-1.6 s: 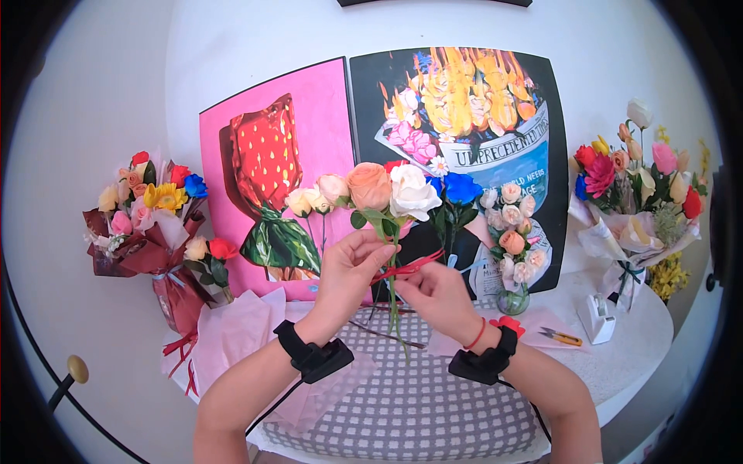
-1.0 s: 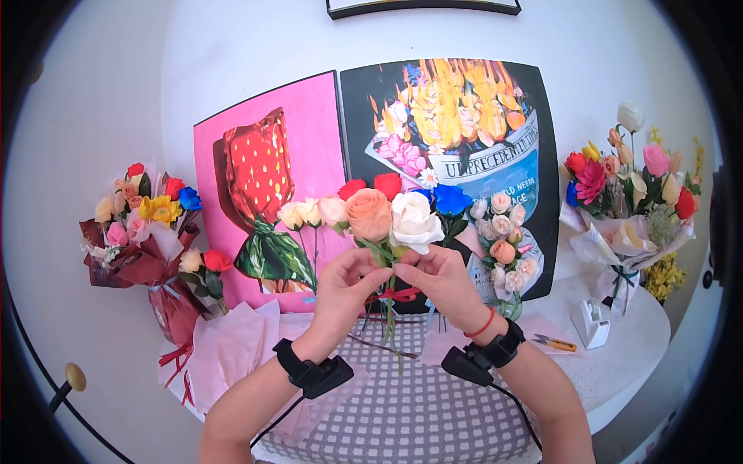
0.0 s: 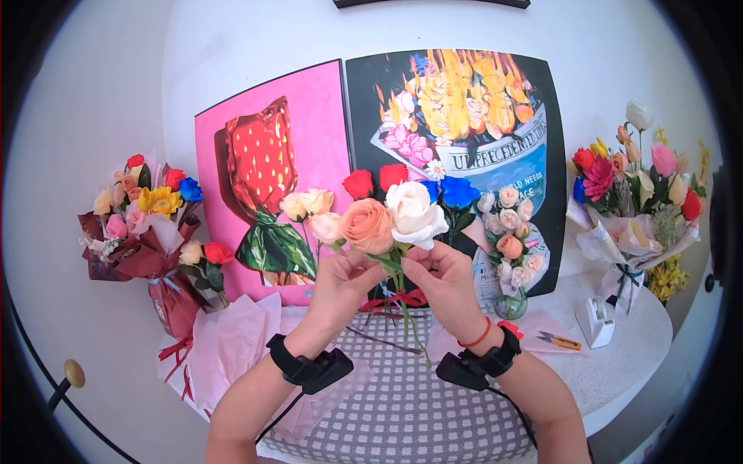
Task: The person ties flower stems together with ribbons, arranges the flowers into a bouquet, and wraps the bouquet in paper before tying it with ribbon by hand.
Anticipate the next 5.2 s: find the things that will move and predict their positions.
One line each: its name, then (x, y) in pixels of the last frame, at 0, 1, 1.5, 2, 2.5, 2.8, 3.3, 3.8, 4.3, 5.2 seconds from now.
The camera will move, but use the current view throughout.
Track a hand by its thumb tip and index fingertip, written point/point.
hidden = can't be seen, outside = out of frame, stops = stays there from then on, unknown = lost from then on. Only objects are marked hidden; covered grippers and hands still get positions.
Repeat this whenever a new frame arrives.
peach and white rose bunch with red ribbon: (391, 258) (396, 245) (398, 241) (399, 240) (395, 237) (398, 243) (399, 240) (388, 223) (353, 210) (328, 206)
left hand: (386, 265)/(390, 259) (394, 256)/(395, 255) (394, 251)/(391, 255) (393, 251)/(392, 253) (391, 250)/(390, 251) (394, 252)/(393, 256) (395, 251)/(394, 253) (383, 236)/(383, 239) (339, 223)/(346, 223) (332, 303)/(340, 300)
right hand: (402, 262)/(403, 262) (410, 262)/(409, 256) (409, 263)/(412, 257) (411, 263)/(415, 260) (408, 265)/(408, 259) (409, 267)/(408, 262) (410, 264)/(410, 263) (410, 260)/(399, 253) (362, 287)/(364, 288) (322, 266)/(325, 266)

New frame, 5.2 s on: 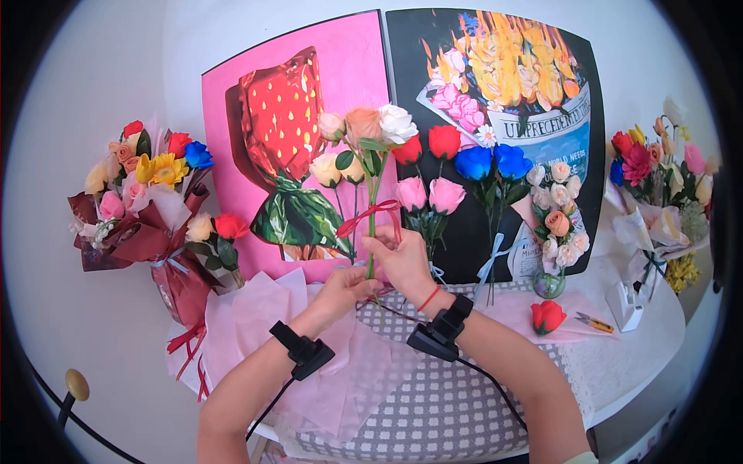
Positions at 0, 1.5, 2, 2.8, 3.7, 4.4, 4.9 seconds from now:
peach and white rose bunch with red ribbon: (371, 169) (293, 161) (287, 177) (294, 190) (297, 193) (303, 188) (310, 192)
left hand: (376, 282)/(382, 278) (296, 213)/(297, 206) (292, 215)/(291, 215) (295, 226)/(296, 223) (300, 228)/(298, 226) (309, 224)/(308, 227) (316, 228)/(314, 231)
right hand: (367, 240)/(368, 239) (295, 219)/(297, 223) (295, 224)/(294, 226) (296, 236)/(301, 234) (352, 234)/(369, 218) (361, 234)/(364, 240) (364, 232)/(368, 237)

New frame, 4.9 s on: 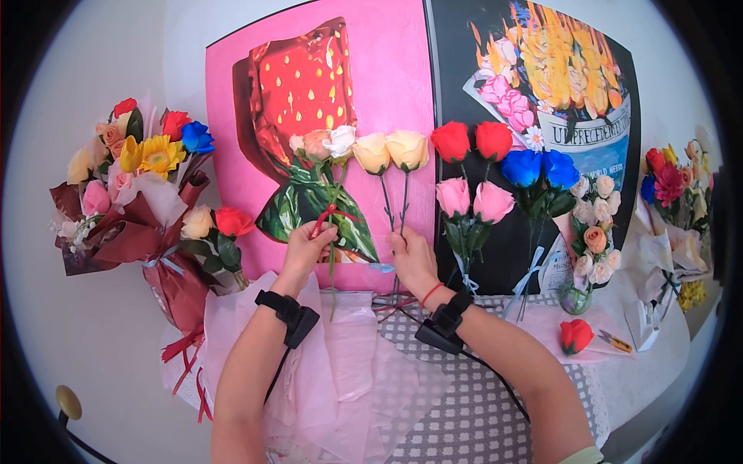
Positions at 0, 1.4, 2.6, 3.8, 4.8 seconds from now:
left hand: (335, 229)/(333, 232) (333, 236)/(334, 240) (330, 228)/(327, 234) (331, 229)/(329, 236) (317, 227)/(320, 230)
right hand: (392, 236)/(395, 241) (392, 243)/(400, 246) (394, 242)/(401, 242) (397, 247)/(411, 227) (439, 297)/(438, 294)

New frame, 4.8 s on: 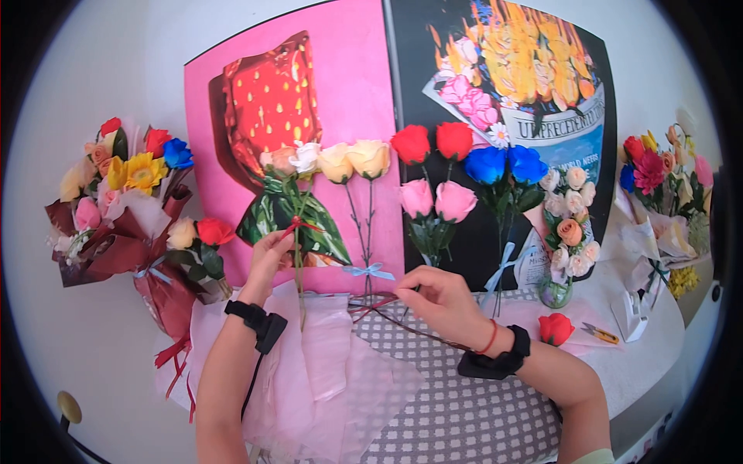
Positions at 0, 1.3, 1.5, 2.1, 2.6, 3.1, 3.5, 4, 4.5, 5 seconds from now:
red rose head: (555, 329) (555, 329) (555, 329) (555, 329) (555, 329) (555, 329) (550, 339) (499, 392) (438, 391) (438, 398)
left hand: (290, 234)/(294, 236) (299, 237)/(299, 243) (299, 238)/(298, 245) (299, 247)/(294, 246) (273, 238)/(265, 232) (305, 278)/(304, 282) (343, 409)/(337, 378) (348, 439)/(347, 401) (346, 432)/(345, 399) (237, 399)/(226, 368)
right hand: (401, 295)/(400, 293) (427, 281)/(424, 286) (429, 277)/(426, 282) (477, 239)/(468, 245) (609, 177)/(593, 178) (589, 298)/(591, 305) (557, 355)/(551, 328) (502, 411)/(507, 386) (450, 409)/(448, 376) (414, 412)/(400, 378)

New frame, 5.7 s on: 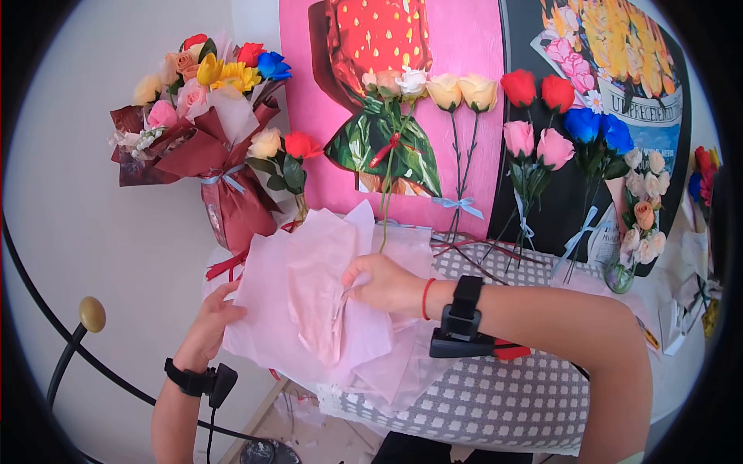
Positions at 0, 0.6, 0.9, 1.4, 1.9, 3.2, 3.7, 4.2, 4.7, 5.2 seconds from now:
peach and white rose bunch with red ribbon: (395, 122) (395, 122) (395, 122) (395, 122) (395, 122) (395, 122) (395, 122) (393, 122) (397, 118) (376, 116)
pale pink wrapping paper: (309, 296) (379, 310) (421, 265) (341, 283) (314, 296) (325, 294) (313, 277) stops
left hand: (245, 313)/(242, 284) (362, 319)/(347, 261) (318, 299)/(326, 279) (309, 283)/(332, 268) (269, 283)/(286, 276) (331, 356)/(342, 314) (322, 312)/(344, 267) (401, 155)/(390, 151) (396, 144)/(404, 149) (388, 140)/(391, 139)
right hand: (347, 293)/(345, 286) (397, 319)/(404, 310) (476, 269)/(469, 264) (401, 311)/(401, 306) (385, 243)/(392, 241) (449, 265)/(454, 263) (542, 267)/(537, 262) (562, 255)/(559, 243) (523, 246)/(520, 242) (447, 205)/(459, 197)

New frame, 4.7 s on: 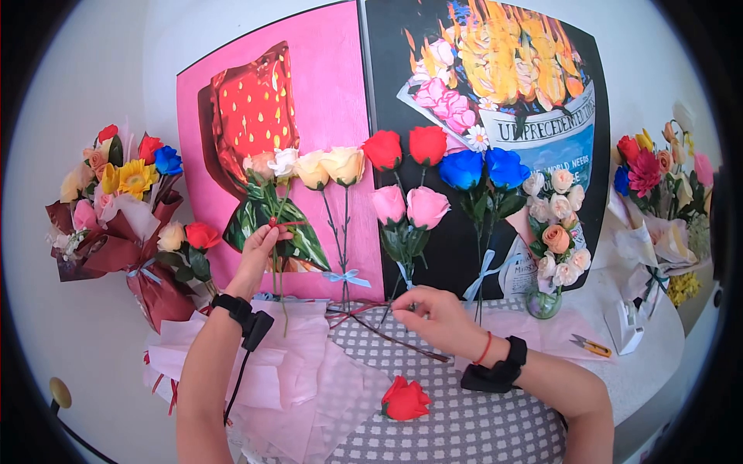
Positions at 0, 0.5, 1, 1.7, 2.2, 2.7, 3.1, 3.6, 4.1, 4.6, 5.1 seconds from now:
peach and white rose bunch with red ribbon: (274, 203) (252, 206) (258, 199) (294, 195) (302, 199) (300, 203) (302, 206) (302, 210) (301, 220) (322, 239) (333, 237)
cream rose pair with blue ribbon: (338, 220) (340, 221) (319, 193) (303, 163) (316, 167) (307, 180) (308, 184) (296, 184) (291, 185) (305, 197) (315, 195)
left hand: (276, 228)/(285, 231) (265, 228)/(270, 225) (279, 226)/(282, 220) (304, 235)/(304, 217) (317, 234)/(325, 224) (328, 236)/(331, 256) (326, 237)/(328, 253) (325, 236)/(328, 250) (329, 245)/(336, 255) (348, 259)/(354, 264) (360, 265)/(362, 253)
right hand: (399, 315)/(399, 309) (334, 278)/(350, 265) (316, 253)/(317, 265) (307, 258)/(313, 269) (321, 284)/(330, 286) (355, 295)/(352, 283) (399, 277)/(427, 249) (385, 270)/(385, 252) (385, 274)/(384, 253) (386, 272)/(385, 251) (382, 282)/(376, 260)

